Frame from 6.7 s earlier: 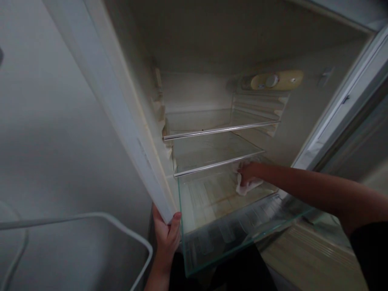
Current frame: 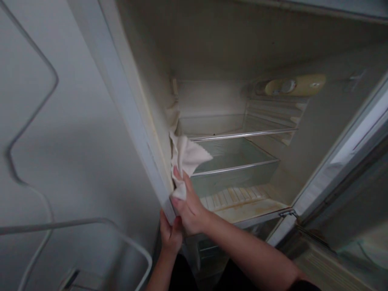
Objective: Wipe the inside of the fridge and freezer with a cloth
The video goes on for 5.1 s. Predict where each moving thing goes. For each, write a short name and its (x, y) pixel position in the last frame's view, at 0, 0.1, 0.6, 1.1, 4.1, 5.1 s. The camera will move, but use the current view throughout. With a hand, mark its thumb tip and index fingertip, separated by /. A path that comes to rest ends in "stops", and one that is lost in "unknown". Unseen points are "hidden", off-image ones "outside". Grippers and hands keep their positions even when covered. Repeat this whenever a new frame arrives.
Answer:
white cloth: (187, 160) (196, 212) (263, 197) (228, 204) outside outside
right hand: (171, 202)/(175, 170) (197, 234)/(188, 215) (261, 199)/(262, 190) (219, 211)/(227, 195) unknown

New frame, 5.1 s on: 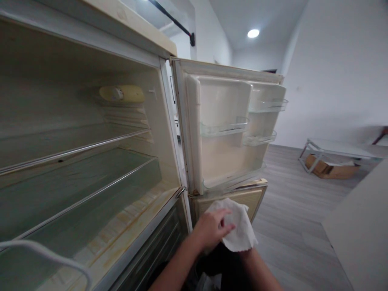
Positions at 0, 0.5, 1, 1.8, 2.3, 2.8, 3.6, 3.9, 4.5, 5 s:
white cloth: (235, 225) hidden hidden (203, 138) (202, 139) (201, 140) (201, 140) (201, 140) (218, 136) (196, 137)
fridge door with clear racks: (229, 129) (230, 131) (246, 135) (247, 138) (243, 135) (243, 135) (243, 135) (243, 135) (248, 136) (252, 138)
left hand: (235, 230)/(233, 216) (225, 191)/(220, 186) (222, 198)/(215, 196) (220, 204)/(215, 197) (218, 202)/(218, 195) (195, 219)/(182, 194) (204, 213)/(190, 205) (205, 205)/(199, 203) (220, 201)/(212, 201) (219, 201)/(212, 202)

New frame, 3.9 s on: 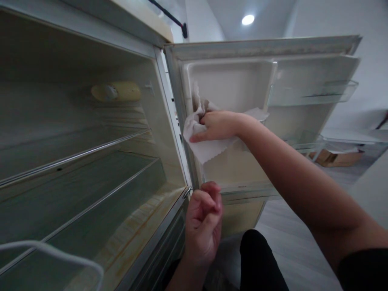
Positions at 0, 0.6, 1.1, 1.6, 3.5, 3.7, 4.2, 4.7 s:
white cloth: (207, 136) (225, 130) (202, 133) (221, 128) (215, 145) (241, 143) (256, 104) (231, 87)
fridge door with clear racks: (259, 125) (256, 128) (261, 130) (257, 129) (260, 132) stops
left hand: (220, 207)/(215, 206) (230, 198)/(222, 199) (229, 198)/(222, 200) (229, 198)/(222, 200) (227, 202)/(220, 202) stops
right hand: (190, 140)/(202, 131) (218, 139)/(220, 132) (199, 145)/(201, 130) (228, 141)/(233, 129) (223, 134)/(216, 131) (251, 130)/(244, 127) (220, 139)/(218, 122) (224, 107)/(221, 77)

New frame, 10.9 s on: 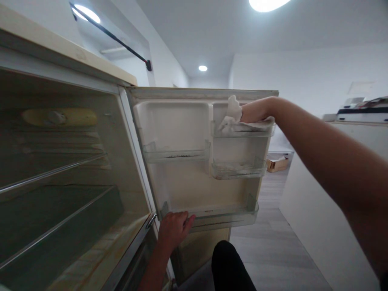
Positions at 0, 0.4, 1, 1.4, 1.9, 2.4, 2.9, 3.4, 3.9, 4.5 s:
white cloth: (239, 120) (245, 122) (254, 125) (237, 128) (257, 131) (240, 128) (220, 156) (244, 152) (225, 149) (218, 149)
fridge door with clear racks: (206, 159) (205, 159) (203, 157) (203, 155) (201, 156) (206, 157) (209, 157) (207, 157) (204, 156) (201, 152)
left hand: (193, 217)/(186, 224) (191, 218)/(184, 226) (195, 214)/(189, 221) (198, 210)/(191, 216) (195, 214)/(188, 220) (191, 219)/(184, 226) (185, 224)/(178, 231) (191, 219)/(184, 226) (194, 216)/(187, 223) (197, 212)/(190, 220)

